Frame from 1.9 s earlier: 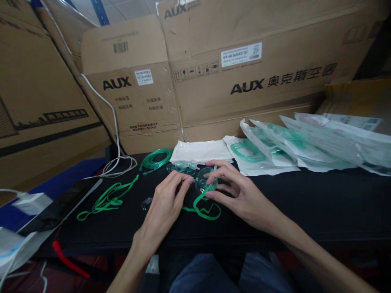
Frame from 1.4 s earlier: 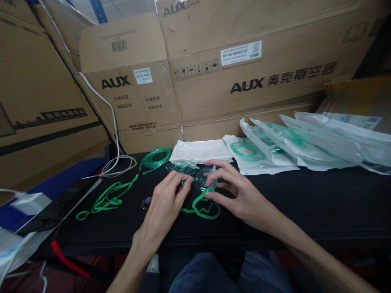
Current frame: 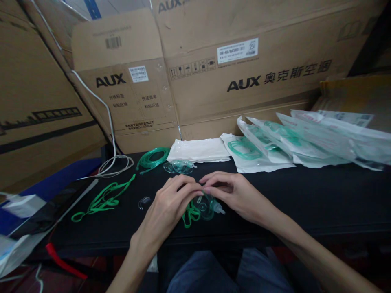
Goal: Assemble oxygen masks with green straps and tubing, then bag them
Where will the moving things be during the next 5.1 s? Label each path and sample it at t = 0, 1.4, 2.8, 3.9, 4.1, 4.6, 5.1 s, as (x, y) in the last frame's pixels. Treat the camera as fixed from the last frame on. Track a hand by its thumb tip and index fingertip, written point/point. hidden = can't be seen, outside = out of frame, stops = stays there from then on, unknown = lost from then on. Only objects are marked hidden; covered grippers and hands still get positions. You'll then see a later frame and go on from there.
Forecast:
clear oxygen mask with green strap: (206, 205) (195, 181) (191, 175) (203, 179) (203, 179) (201, 182) (203, 178)
left hand: (197, 194)/(202, 192) (196, 189)/(198, 191) (186, 181)/(188, 179) (199, 190)/(198, 165) (193, 186)/(197, 170) (192, 186)/(196, 173) (198, 188)/(195, 191)
right hand: (205, 190)/(202, 195) (202, 195)/(203, 189) (215, 212)/(218, 212) (209, 173)/(201, 173) (212, 179)/(198, 167) (204, 195)/(200, 174) (207, 183)/(198, 172)

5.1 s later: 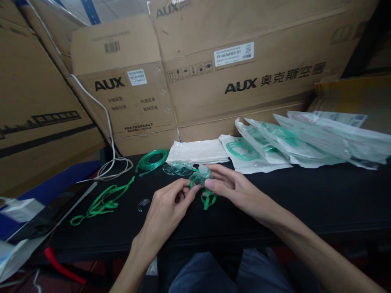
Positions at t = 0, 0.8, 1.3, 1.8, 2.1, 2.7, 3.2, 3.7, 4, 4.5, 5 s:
clear oxygen mask with green strap: (201, 179) (204, 182) (202, 179) (214, 172) (232, 168) (226, 169) (225, 170) (223, 170) (224, 169) (245, 151) (269, 166)
coil of green tubing: (152, 160) (152, 160) (152, 160) (152, 160) (152, 160) (157, 155) (155, 155) (145, 155) (133, 151) (115, 111) (203, 196)
left hand: (197, 190)/(194, 192) (196, 194)/(193, 193) (196, 192)/(191, 188) (195, 190)/(197, 186) (160, 160)/(161, 159) (160, 158)/(157, 158) (157, 154)/(154, 153) (148, 147)/(146, 149) (132, 134)/(135, 143) (125, 112)/(137, 120) (236, 201)/(227, 195)
right hand: (205, 185)/(196, 174) (209, 174)/(197, 181) (207, 176)/(197, 174) (205, 173)/(200, 170) (228, 153)/(225, 158) (218, 160)/(218, 166) (218, 163)/(215, 170) (216, 163)/(214, 170) (217, 163)/(214, 167) (237, 150)/(230, 151) (251, 173)/(247, 168)

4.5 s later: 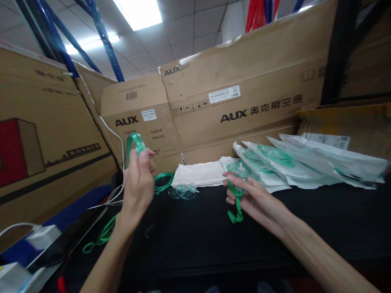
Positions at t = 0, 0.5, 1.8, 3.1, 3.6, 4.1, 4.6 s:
clear oxygen mask with green strap: (237, 177) (256, 191) (230, 257) (236, 236) (241, 218) (239, 224) (238, 231)
coil of green tubing: (136, 151) (205, 220) (211, 232) (206, 232) (204, 231) (201, 230) (200, 231)
left hand: (143, 152)/(150, 155) (236, 224)/(228, 219) (195, 236)/(195, 239) (205, 240)/(209, 241) (211, 238)/(216, 235) (207, 233)/(213, 230) (209, 236)/(212, 233)
right hand: (229, 177)/(226, 177) (241, 198)/(240, 193) (232, 264)/(216, 253) (229, 247)/(222, 236) (224, 236)/(223, 212) (226, 229)/(225, 224) (226, 236)/(222, 237)

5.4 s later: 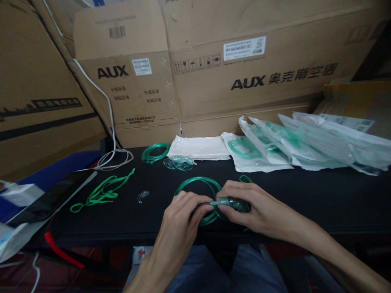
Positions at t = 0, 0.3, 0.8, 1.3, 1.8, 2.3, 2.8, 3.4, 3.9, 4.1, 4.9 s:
clear oxygen mask with green strap: (233, 204) (230, 194) (227, 194) (226, 193) (225, 194) (222, 195) (218, 193) (217, 188) (217, 179) (221, 184) (234, 160)
coil of green tubing: (199, 200) (199, 202) (197, 201) (199, 200) (199, 200) (199, 200) (197, 201) (196, 200) (203, 205) (206, 205) (218, 177)
left hand: (208, 207)/(212, 207) (211, 195)/(213, 194) (207, 192)/(210, 190) (206, 194)/(211, 192) (206, 193)/(212, 190) (203, 188)/(207, 192) (197, 190)/(199, 201) (187, 173)/(186, 177) (186, 190)/(184, 190) (188, 191)/(188, 184) (205, 160)/(203, 153)
right hand: (221, 208)/(217, 210) (216, 192)/(216, 200) (216, 191)/(218, 199) (214, 192)/(218, 200) (212, 191)/(219, 201) (210, 187)/(217, 198) (209, 197)/(209, 197) (215, 199)/(204, 187) (225, 187)/(206, 185) (220, 192)/(220, 198) (239, 158)/(231, 150)

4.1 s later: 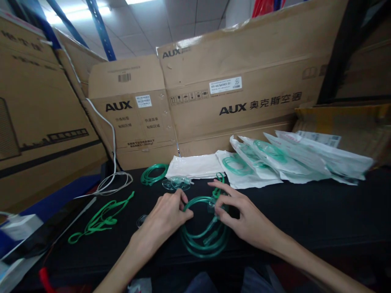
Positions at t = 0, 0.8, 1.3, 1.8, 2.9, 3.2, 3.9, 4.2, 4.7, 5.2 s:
clear oxygen mask with green strap: (217, 203) (226, 180) (223, 179) (224, 179) (256, 179) (255, 179) (272, 198) stops
coil of green tubing: (205, 226) (213, 196) (220, 202) (225, 204) (252, 208) (252, 208) (274, 244) stops
white packaging bag: (194, 166) (194, 166) (194, 166) (194, 166) (195, 164) (198, 165) (206, 183) stops
left hand: (187, 212)/(187, 205) (201, 181)/(199, 174) (217, 185)/(216, 198) (226, 194)/(222, 206) (208, 173)/(205, 171) (201, 158)/(204, 157) (181, 188)/(190, 187) (222, 224)/(220, 201) (210, 221)/(215, 205) (208, 212)/(214, 207)
right hand: (216, 211)/(216, 217) (229, 178)/(223, 170) (226, 180)/(227, 183) (225, 177)/(223, 177) (252, 184)/(248, 182) (253, 184)/(250, 184) (274, 208)/(262, 205) (273, 212)/(262, 209) (275, 215)/(267, 213) (275, 217)/(265, 213)

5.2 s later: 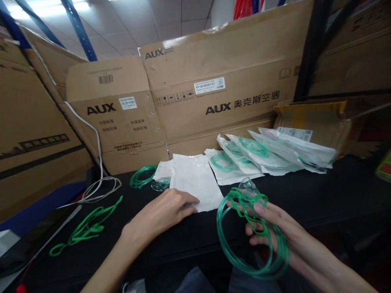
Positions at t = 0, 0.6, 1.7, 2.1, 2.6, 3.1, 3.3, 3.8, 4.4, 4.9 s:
clear oxygen mask with green strap: (248, 194) (235, 192) (221, 199) (216, 192) (218, 190) (217, 191) (217, 191) (221, 189) (222, 196) (217, 190)
coil of green tubing: (252, 234) (235, 232) (220, 239) (215, 228) (217, 224) (216, 221) (216, 221) (220, 220) (222, 223) (221, 218)
white packaging bag: (195, 182) (193, 178) (209, 171) (204, 168) (208, 164) (216, 170) (216, 170) (207, 180) (201, 179) (201, 178)
left hand: (195, 210)/(201, 204) (197, 192)/(198, 193) (213, 194)/(214, 191) (211, 200)/(215, 195) (220, 205)/(224, 200) (196, 202)/(197, 194) (195, 201)/(197, 199) (195, 214)/(199, 215) (221, 195)/(224, 192) (220, 199)/(224, 197)
right hand: (250, 208)/(243, 206) (233, 207)/(224, 208) (218, 200)/(211, 201) (216, 197)/(211, 196) (219, 198)/(216, 194) (220, 195)/(215, 192) (220, 196)/(215, 194) (224, 193)/(220, 193) (219, 197)/(219, 195) (225, 197)/(221, 196)

